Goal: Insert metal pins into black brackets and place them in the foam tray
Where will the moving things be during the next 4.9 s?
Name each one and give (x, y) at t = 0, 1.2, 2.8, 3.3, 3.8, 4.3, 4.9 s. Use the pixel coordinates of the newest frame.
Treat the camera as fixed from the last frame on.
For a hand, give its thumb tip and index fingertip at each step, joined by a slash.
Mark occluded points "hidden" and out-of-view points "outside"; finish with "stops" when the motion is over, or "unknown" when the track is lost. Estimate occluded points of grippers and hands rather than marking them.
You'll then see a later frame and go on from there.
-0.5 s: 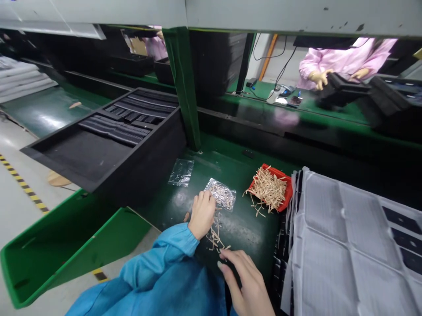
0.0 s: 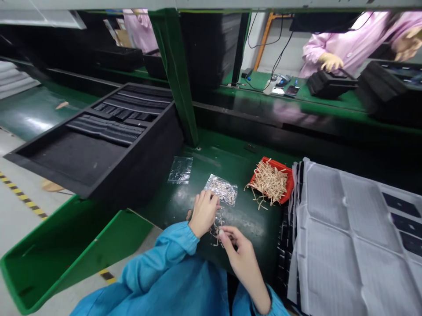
black bracket plate: (408, 226) (408, 226) outside (255, 208) (238, 256) (242, 269) (248, 277)
left hand: (214, 204)/(218, 207) (218, 210)/(218, 219) outside (260, 209)/(255, 200) (245, 252)/(246, 244) (256, 279)/(246, 257) (259, 290)/(250, 265)

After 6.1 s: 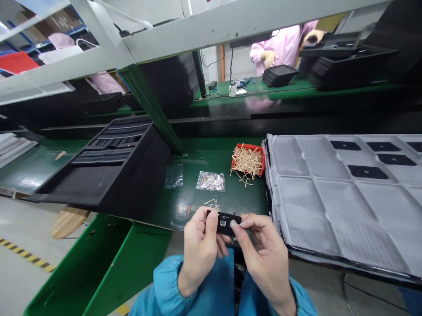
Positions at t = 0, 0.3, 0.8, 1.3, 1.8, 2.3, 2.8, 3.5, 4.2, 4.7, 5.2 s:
black bracket plate: (226, 224) (223, 235) (242, 245) (235, 250) (238, 255) (232, 243) (220, 128) (214, 134) stops
left hand: (219, 211)/(219, 222) (232, 216)/(221, 226) (241, 255)/(242, 248) (249, 279)/(240, 257) (247, 275)/(244, 258) (225, 256)/(242, 256) (230, 130)/(226, 127) (209, 192)/(209, 199) (211, 195)/(209, 200) (201, 194)/(201, 197) (212, 210)/(215, 214)
right hand: (237, 229)/(240, 229) (241, 235)/(233, 226) (249, 235)/(243, 247) (245, 252)/(241, 257) (252, 253)/(242, 258) (248, 243)/(240, 252) (224, 221)/(221, 221) (222, 211)/(221, 215) (216, 206)/(215, 215) (230, 212)/(231, 217) (239, 215)/(239, 221)

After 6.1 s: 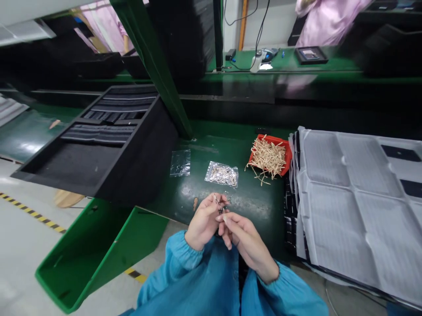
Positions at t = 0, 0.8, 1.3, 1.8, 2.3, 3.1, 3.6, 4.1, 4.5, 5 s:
black bracket plate: (412, 189) (412, 189) (412, 189) (412, 189) (412, 189) (280, 131) (229, 219) (231, 231) (238, 238) (235, 244)
left hand: (223, 199)/(218, 205) (215, 195)/(220, 194) (222, 204)/(221, 210) (207, 183)/(206, 185) (236, 183)/(237, 181) (295, 136)/(286, 132) (240, 229)/(233, 226) (241, 241)/(241, 238) (244, 254)/(248, 240) (227, 241)/(233, 254)
right hand: (225, 216)/(217, 224) (222, 208)/(219, 213) (217, 215)/(214, 220) (243, 188)/(246, 179) (258, 200)/(252, 206) (252, 207)/(249, 209) (247, 225)/(245, 228) (243, 235)/(240, 238) (251, 242)/(249, 249) (253, 264)/(251, 247)

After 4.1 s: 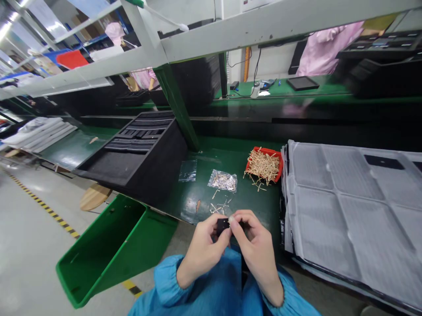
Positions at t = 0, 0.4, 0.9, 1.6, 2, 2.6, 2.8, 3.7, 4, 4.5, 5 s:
black bracket plate: (227, 226) (232, 229) (229, 232) (227, 233) (231, 235) (232, 235) (229, 238) (231, 240) (232, 247) (238, 257) (220, 200)
left hand: (231, 227)/(233, 227) (231, 233)/(237, 226) (218, 221)/(224, 235) (219, 218)/(221, 237) (224, 223)/(226, 237) (220, 229)/(227, 240) (221, 230)/(228, 243) (221, 245)/(232, 243) (226, 255)/(231, 249) (225, 260)/(233, 260) (215, 194)/(224, 200)
right hand: (232, 220)/(231, 226) (237, 223)/(235, 229) (236, 238)/(233, 221) (242, 239)/(242, 226) (237, 232)/(236, 222) (229, 228)/(233, 217) (237, 224)/(234, 217) (245, 238)/(242, 245) (250, 241)/(246, 248) (250, 257)/(247, 271) (263, 231)/(264, 219)

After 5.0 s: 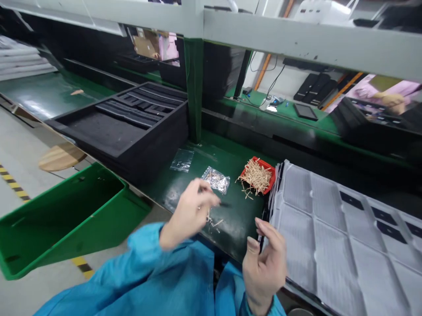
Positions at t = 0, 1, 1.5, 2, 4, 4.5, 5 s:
black bracket plate: (351, 201) (351, 201) (351, 201) (351, 201) (349, 193) (321, 148) (204, 197)
left hand: (212, 192)/(218, 200) (218, 200)/(222, 202) (237, 204)/(230, 208) (232, 210)/(233, 211) (362, 196)/(361, 187) (337, 160)/(330, 156) (206, 194)/(210, 192)
right hand: (251, 237)/(255, 227) (234, 232)/(230, 232) (232, 217)/(226, 212) (230, 219)/(225, 218) unknown

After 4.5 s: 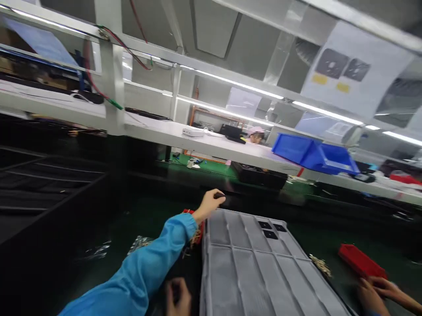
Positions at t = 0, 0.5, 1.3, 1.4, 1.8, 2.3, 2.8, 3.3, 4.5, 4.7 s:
black bracket plate: (219, 195) (107, 279) (103, 289) (106, 288) (121, 280) (128, 284) (126, 287) (139, 296) outside outside
left hand: (228, 200)/(226, 199) (123, 273)/(131, 269) (120, 296)/(133, 282) (120, 298)/(132, 283) (118, 286)/(133, 282) (120, 277)/(120, 298) (130, 279)/(121, 291) (134, 301)/(134, 306) outside outside

